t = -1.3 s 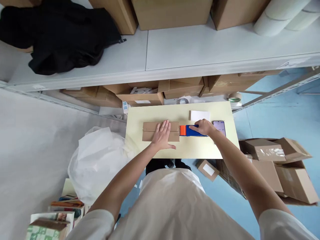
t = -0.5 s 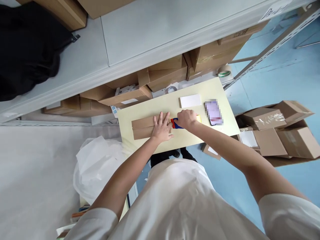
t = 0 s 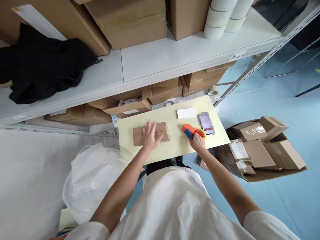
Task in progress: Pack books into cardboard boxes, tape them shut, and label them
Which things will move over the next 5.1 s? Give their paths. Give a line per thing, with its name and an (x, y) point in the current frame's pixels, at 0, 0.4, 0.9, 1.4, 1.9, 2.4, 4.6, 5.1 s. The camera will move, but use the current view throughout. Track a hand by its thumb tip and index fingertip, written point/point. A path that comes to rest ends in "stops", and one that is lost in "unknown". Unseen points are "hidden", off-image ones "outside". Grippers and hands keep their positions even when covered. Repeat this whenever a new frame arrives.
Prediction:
small brown cardboard box: (151, 134) (151, 133) (153, 139) (150, 136) (149, 136) (148, 134) (148, 139) (151, 126)
orange and blue tape dispenser: (193, 132) (194, 135) (194, 135) (194, 134) (194, 134) (186, 147) (166, 147) (170, 126)
left hand: (162, 136)/(155, 124) (127, 136)/(133, 134) (139, 139)/(140, 139) (156, 141)/(147, 127) (165, 146)/(163, 128) (176, 132)/(178, 132) (154, 133)/(154, 127) (161, 125)/(161, 116)
right hand: (192, 138)/(194, 136) (177, 142)/(180, 128) (164, 130)/(164, 129) (186, 142)/(188, 134) (189, 138)/(191, 138) (184, 151)/(184, 147) (172, 139)/(166, 142) (172, 116)/(170, 119)

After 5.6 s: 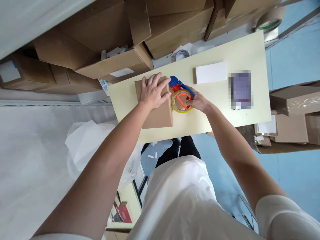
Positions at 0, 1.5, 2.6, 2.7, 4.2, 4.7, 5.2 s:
small brown cardboard box: (154, 103) (144, 111) (147, 105) hidden (145, 107) (143, 108) (142, 109)
orange and blue tape dispenser: (182, 96) (188, 112) (180, 96) (181, 105) (191, 123) (190, 130) (184, 135)
left hand: (170, 95)/(170, 79) (162, 107)/(156, 85) (164, 105)/(158, 83) unknown
right hand: (186, 103)/(183, 87) (192, 120)/(190, 103) (183, 105)/(180, 89) (186, 113)/(183, 97) (197, 128)/(189, 111) (196, 137)/(187, 121) (190, 133)/(177, 122)

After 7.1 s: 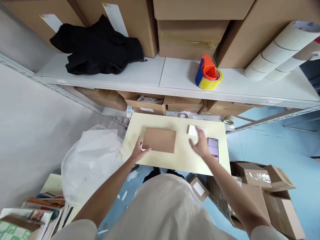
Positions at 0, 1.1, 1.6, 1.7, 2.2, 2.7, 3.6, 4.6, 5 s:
white shipping label: hidden hidden hidden hidden hidden hidden (202, 130) (183, 125) (188, 129)
stack of white labels: (195, 131) (195, 131) (195, 131) (195, 131) (195, 131) (195, 131) (202, 132) (200, 131) (204, 132)
right hand: (191, 138)/(197, 124) (174, 149)/(183, 138) (170, 153)/(180, 140) (171, 152)/(180, 139) (182, 150)/(189, 138) (198, 140)/(196, 133) (202, 134)/(201, 135) (197, 126)/(195, 127) (197, 125)/(195, 127)

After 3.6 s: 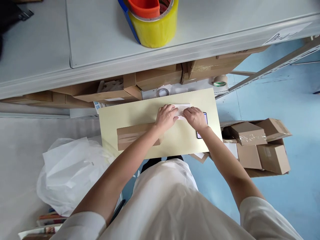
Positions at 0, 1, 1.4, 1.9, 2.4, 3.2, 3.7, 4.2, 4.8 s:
white shipping label: (182, 111) (155, 112) (164, 115) (162, 115) (153, 103) (121, 167) (93, 206) (80, 202) (88, 190)
left hand: (177, 117)/(179, 111) (171, 108)/(172, 111) (171, 107)/(171, 110) (169, 106)/(169, 108) (152, 95)/(151, 94) (115, 175)/(120, 168) (74, 220)/(92, 204) (84, 223)/(97, 214) (90, 204)/(96, 204)
right hand: (182, 116)/(183, 116) (174, 108)/(172, 110) (174, 107)/(173, 109) (172, 110)/(172, 103) (179, 108)/(174, 100) (127, 176)/(127, 165) (100, 211)/(90, 206) (94, 222)/(92, 213) (101, 209)/(109, 200)

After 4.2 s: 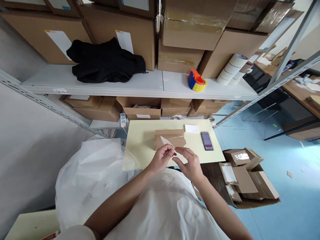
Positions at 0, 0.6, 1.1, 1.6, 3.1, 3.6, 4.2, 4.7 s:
white shipping label: (167, 143) (169, 140) (186, 131) (191, 127) (172, 139) stops
left hand: (175, 151)/(174, 155) (171, 148)/(170, 152) (151, 127)/(151, 129) unknown
right hand: (175, 157)/(173, 152) (180, 148)/(178, 150) (198, 133)/(198, 137) (197, 130)/(196, 133) (181, 136)/(181, 140) (178, 136)/(179, 136) (168, 141)/(170, 132) (180, 139)/(184, 133)

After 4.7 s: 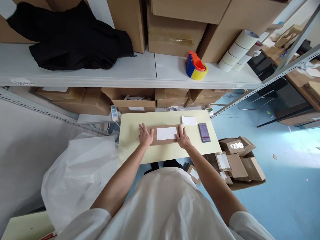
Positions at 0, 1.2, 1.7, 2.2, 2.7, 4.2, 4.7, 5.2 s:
small brown cardboard box: (165, 135) (289, 167) (280, 164) hidden hidden hidden hidden hidden
white shipping label: (166, 133) (291, 166) (287, 162) hidden hidden hidden hidden hidden
left hand: (153, 129)/(144, 124) (273, 153)/(266, 149) (223, 156)/(221, 153) (151, 169)/(150, 163) (124, 216)/(121, 208) outside outside outside

